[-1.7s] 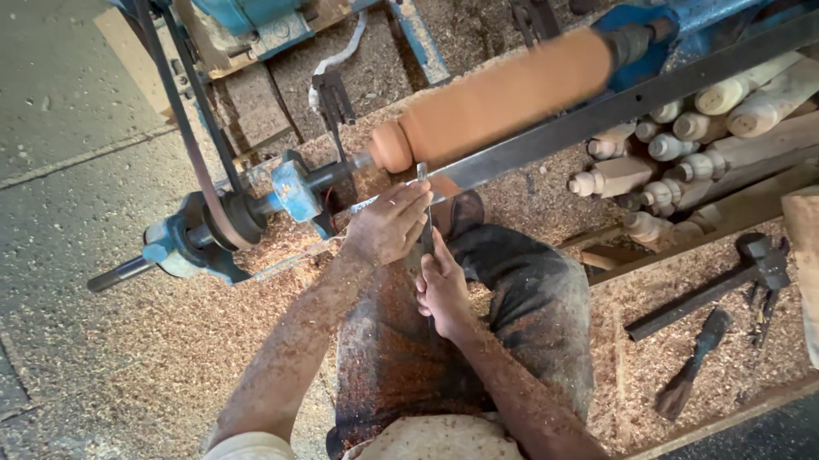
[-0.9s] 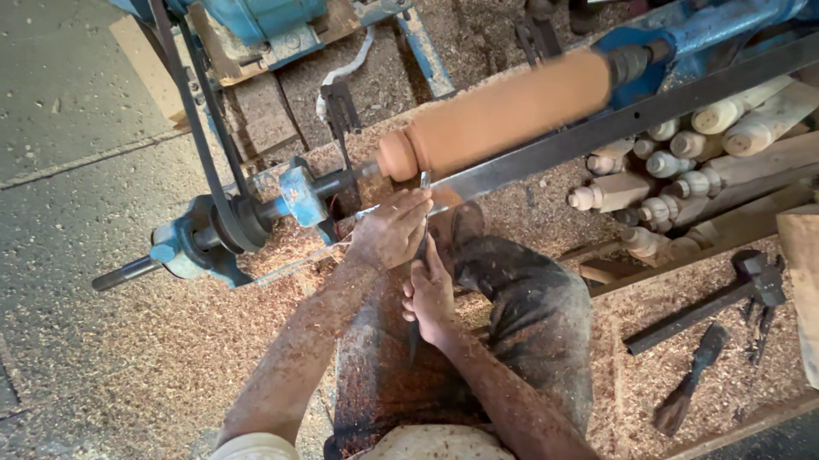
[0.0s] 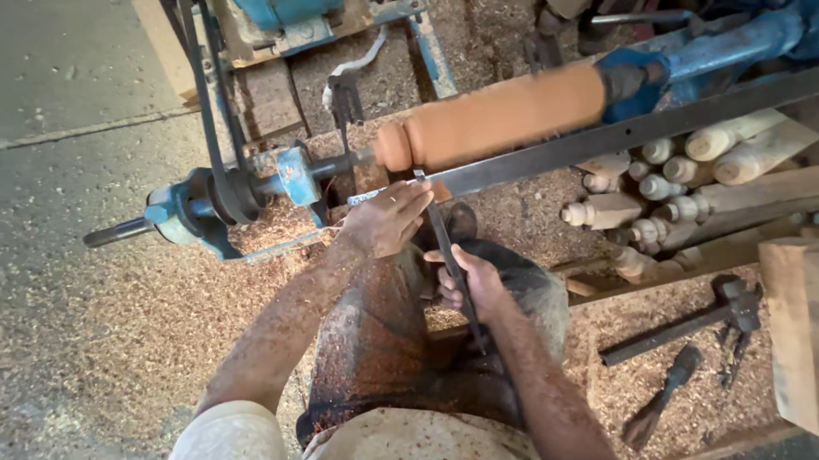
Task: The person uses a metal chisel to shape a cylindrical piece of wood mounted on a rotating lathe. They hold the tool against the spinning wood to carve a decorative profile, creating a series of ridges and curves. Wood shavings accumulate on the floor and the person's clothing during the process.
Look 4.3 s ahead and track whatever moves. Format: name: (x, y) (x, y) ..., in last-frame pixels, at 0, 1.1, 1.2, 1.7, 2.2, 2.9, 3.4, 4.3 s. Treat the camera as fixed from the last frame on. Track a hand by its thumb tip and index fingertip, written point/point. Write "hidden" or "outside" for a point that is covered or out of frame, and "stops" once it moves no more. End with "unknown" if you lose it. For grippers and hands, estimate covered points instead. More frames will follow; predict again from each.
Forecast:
narrow metal chisel: (447, 249) (414, 234) (409, 235) (394, 238) (401, 237) (442, 234) (454, 225) (450, 223)
left hand: (419, 220)/(427, 191) (412, 203)/(416, 186) (411, 202)/(414, 184) (406, 197)/(412, 178) (408, 195)/(415, 179) (420, 220)/(425, 195) (418, 233)/(433, 196) (423, 229)/(430, 195)
right hand: (453, 246)/(428, 251) (406, 253)/(420, 224) (398, 253)/(414, 224) (375, 250)/(399, 218) (382, 251)/(405, 217) (444, 254)/(443, 231) (464, 238)/(456, 233) (459, 238)/(454, 214)

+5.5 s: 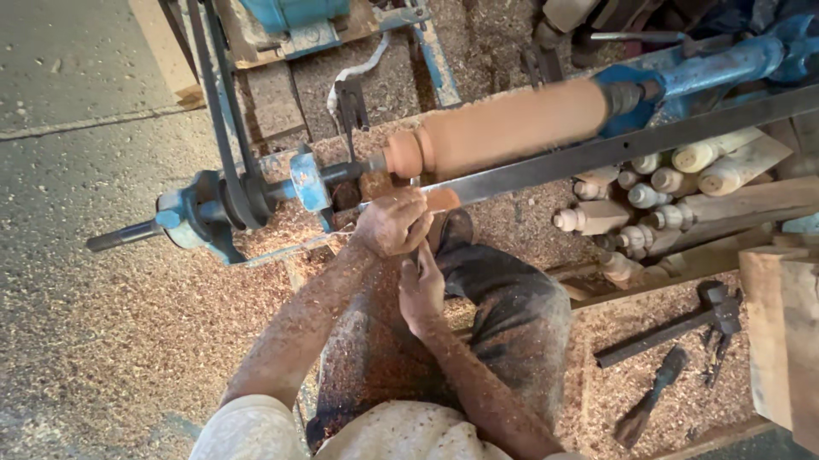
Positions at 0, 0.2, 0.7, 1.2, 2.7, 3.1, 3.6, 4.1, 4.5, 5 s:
narrow metal chisel: (416, 256) (432, 246) (463, 222) (466, 218) (404, 253) (430, 245) (454, 229) (465, 221) (584, 329) (493, 354)
left hand: (427, 217)/(423, 206) (430, 225)/(428, 204) (427, 236)/(438, 195) (430, 235)/(440, 196) (420, 210)/(415, 203) (425, 226)/(422, 203) (426, 236)/(433, 196) (420, 209)/(420, 194) (421, 168)/(404, 129) (414, 237)/(408, 203)
right hand: (407, 260)/(420, 233) (428, 259)/(433, 233) (467, 236)/(459, 211) (473, 232)/(462, 206) (393, 263)/(407, 234) (424, 261)/(429, 232) (456, 249)/(451, 220) (479, 245)/(469, 216) (577, 358)/(585, 329) (503, 377)/(508, 364)

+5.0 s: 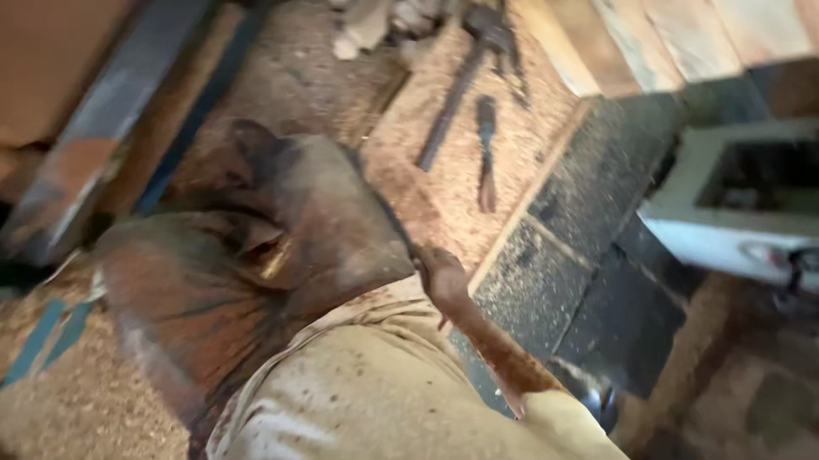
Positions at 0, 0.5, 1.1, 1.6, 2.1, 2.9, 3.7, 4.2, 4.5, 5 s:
wide flat chisel with wooden handle: (486, 153) (523, 219) (109, 176) (81, 144) (61, 186) (48, 242) (64, 255) (127, 206) (118, 228) (50, 262)
left hand: (221, 202)/(192, 172) (161, 279)/(138, 261) (207, 233)/(190, 188) (199, 210)/(179, 172) (184, 195)/(163, 172) (164, 194)/(152, 181) (162, 197)/(133, 173) (211, 195)/(184, 164) (176, 178)/(165, 169) (157, 163)/(160, 161)
right hand: (430, 259)/(427, 245) (488, 231)/(500, 205) (281, 189)/(271, 165) (274, 179)/(266, 152) (276, 212)/(267, 170) (246, 247)/(251, 201) (222, 263)/(222, 235) (269, 202)/(257, 177) (253, 227)/(252, 193) (213, 257)/(211, 226)

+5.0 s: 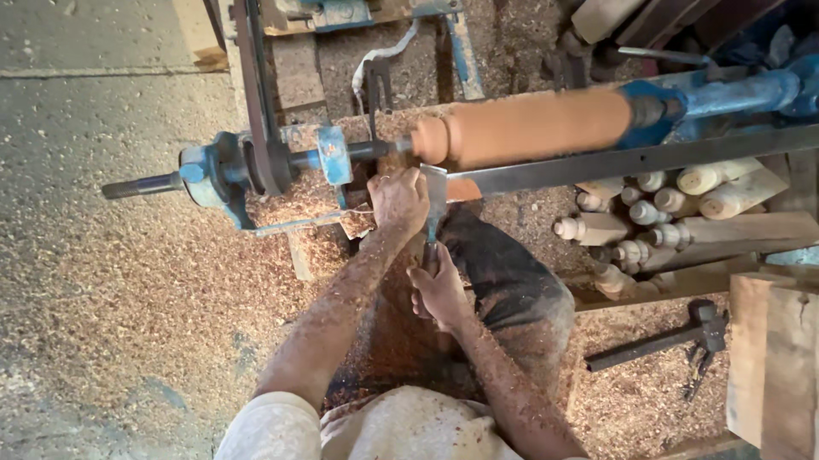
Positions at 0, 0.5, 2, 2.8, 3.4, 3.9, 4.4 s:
wide flat chisel with wooden handle: (431, 238) (414, 239) (410, 218) (422, 244) (454, 241) (413, 241) (398, 232)
right hand: (411, 271)/(421, 247) (380, 260)/(398, 251) (350, 250)/(355, 240) (399, 271)/(408, 257) (442, 278)/(441, 260) (383, 268)/(395, 257) (347, 247)/(359, 237)

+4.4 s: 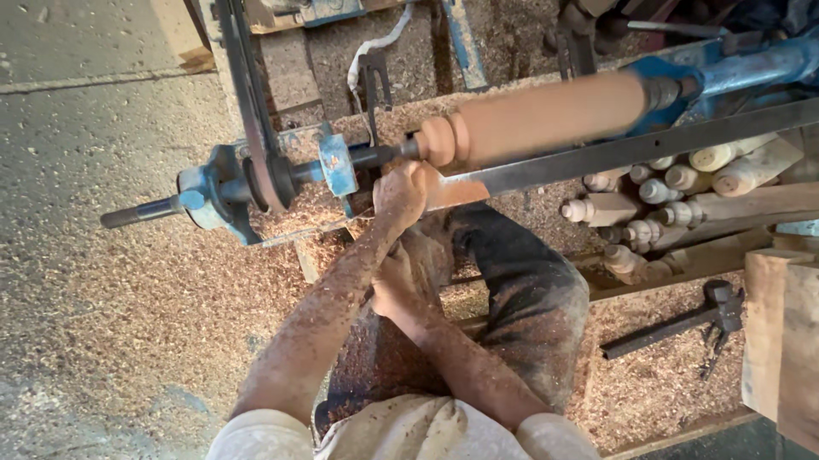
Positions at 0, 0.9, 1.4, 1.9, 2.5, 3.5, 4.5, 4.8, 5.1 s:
wide flat chisel with wooden handle: (407, 233) (415, 218) (406, 239) (436, 243) (463, 239) (423, 245) (376, 227) (389, 225) (405, 224)
left hand: (422, 171)/(420, 169) (419, 174)/(418, 171) (420, 172)/(419, 172) (425, 178)/(423, 178) (434, 183)/(430, 179) (429, 174)/(426, 176) stops
right hand: (357, 252)/(368, 240) (358, 242)/(361, 237) (384, 260)/(393, 252) (415, 272)/(424, 262) (451, 277)/(460, 265) (397, 271)/(407, 261) (341, 232)/(343, 228) (346, 237)/(348, 234) (358, 242)/(360, 241)

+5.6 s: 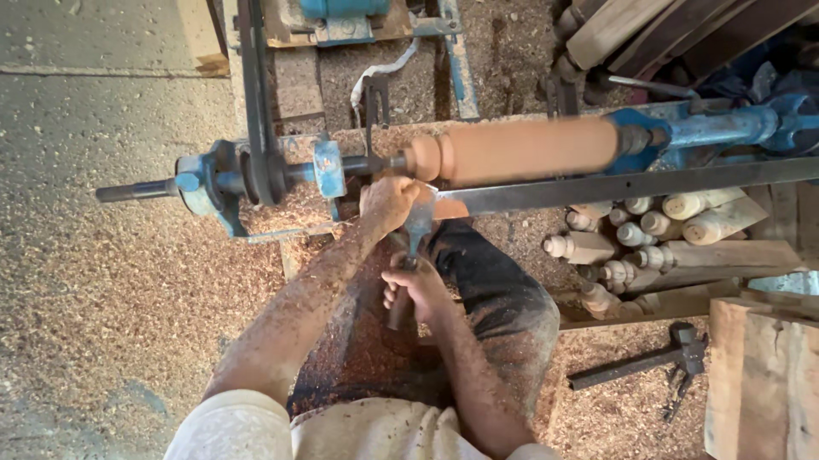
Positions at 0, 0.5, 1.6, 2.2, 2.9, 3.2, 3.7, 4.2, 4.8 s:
wide flat chisel with wooden handle: (412, 256) (443, 256) (393, 239) (408, 254) (561, 388) (586, 402) stops
thin flat wooden stick: hidden hidden hidden hidden hidden (565, 359) (565, 359) (572, 324) (445, 176)
left hand: (416, 187)/(413, 186) (402, 200)/(393, 188) (403, 183)/(398, 184) (393, 183)/(383, 179) (462, 278)/(456, 258) (424, 261)/(419, 239) (431, 269)/(430, 247) (439, 241)/(435, 232) (446, 142)/(444, 145)
right hand: (384, 278)/(394, 267) (421, 282)/(436, 262) (375, 273)/(397, 242) (388, 278)/(407, 243) (505, 380)/(520, 359) (519, 385)/(532, 381) (514, 382)/(525, 370) (545, 353)/(559, 335) (453, 213)/(461, 191)

